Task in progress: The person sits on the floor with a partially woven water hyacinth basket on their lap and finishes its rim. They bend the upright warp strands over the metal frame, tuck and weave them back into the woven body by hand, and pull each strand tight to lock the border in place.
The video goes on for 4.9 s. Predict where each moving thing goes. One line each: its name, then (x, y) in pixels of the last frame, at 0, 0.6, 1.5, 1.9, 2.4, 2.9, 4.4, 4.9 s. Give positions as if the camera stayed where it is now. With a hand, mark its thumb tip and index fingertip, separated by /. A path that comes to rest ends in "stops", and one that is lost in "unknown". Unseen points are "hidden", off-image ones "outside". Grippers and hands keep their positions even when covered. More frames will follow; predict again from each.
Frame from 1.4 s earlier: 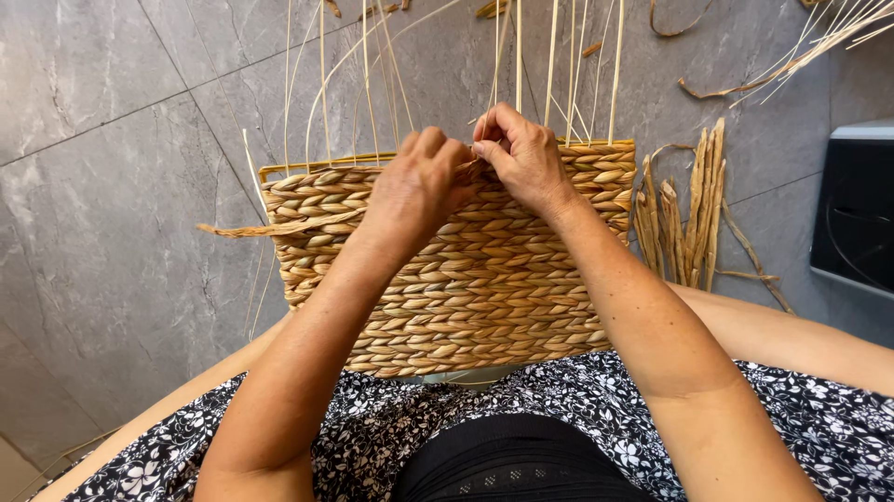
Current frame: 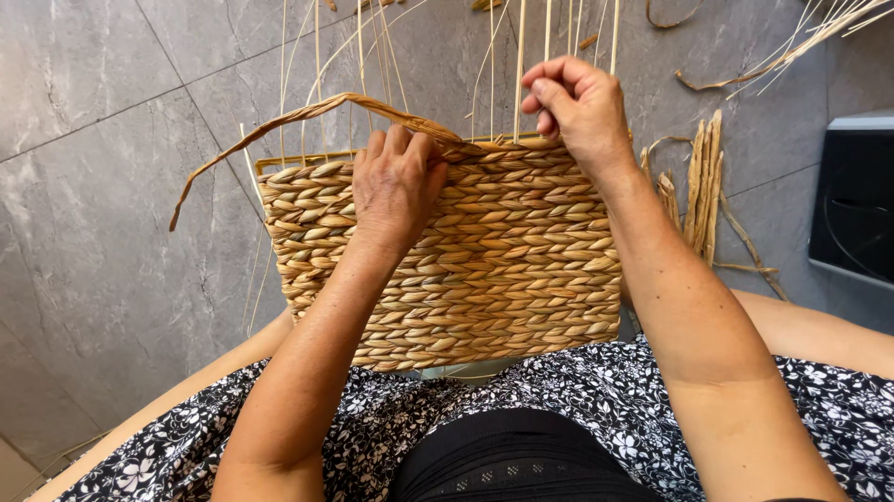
long tan water hyacinth strand: (328, 105) (321, 121) (323, 119) (310, 142) (350, 192) (342, 187) (264, 124) (390, 123)
thin pale warp strand: (483, 63) (483, 56) (501, 52) (504, 42) (511, 25) (578, 22) (578, 41) (605, 31)
left hand: (443, 166)/(431, 157) (454, 168)/(440, 165) (431, 136)/(416, 142) (447, 162)/(435, 152) (456, 164)/(453, 145) (452, 165)/(452, 143) (454, 149)/(447, 140) (446, 143)/(436, 135)
right hand: (535, 81)/(525, 82) (461, 148)/(461, 133) (472, 158)/(466, 153) (461, 139)/(457, 138) (462, 143)/(454, 139) (464, 148)/(458, 153) (473, 147)/(474, 145) (487, 144)/(473, 140)

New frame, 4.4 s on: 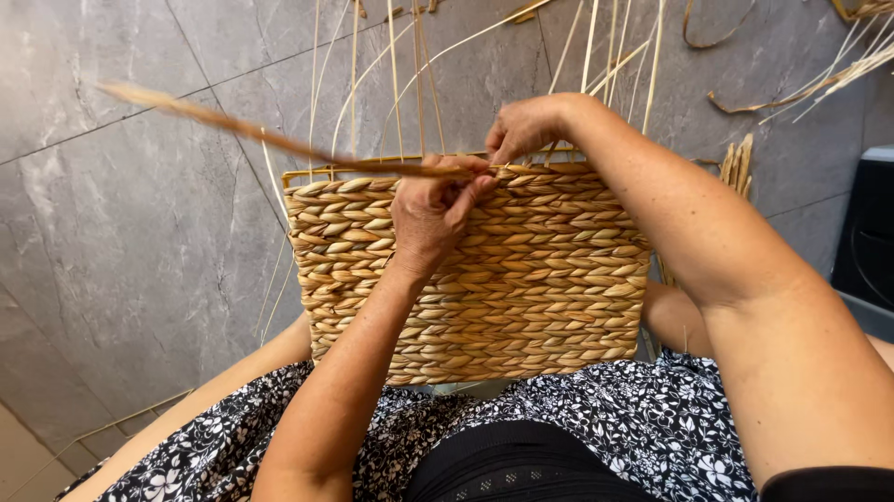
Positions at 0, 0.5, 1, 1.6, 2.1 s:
long tan water hyacinth strand: (300, 148) (423, 148) (474, 182) (472, 196) (475, 199)
thin pale warp strand: (616, 67) (645, 59) (631, 58) (655, 60) (626, 56)
left hand: (487, 178)/(481, 168) (479, 171)/(469, 162) (478, 171)/(470, 164) (449, 184)/(455, 178) (450, 194)/(456, 188)

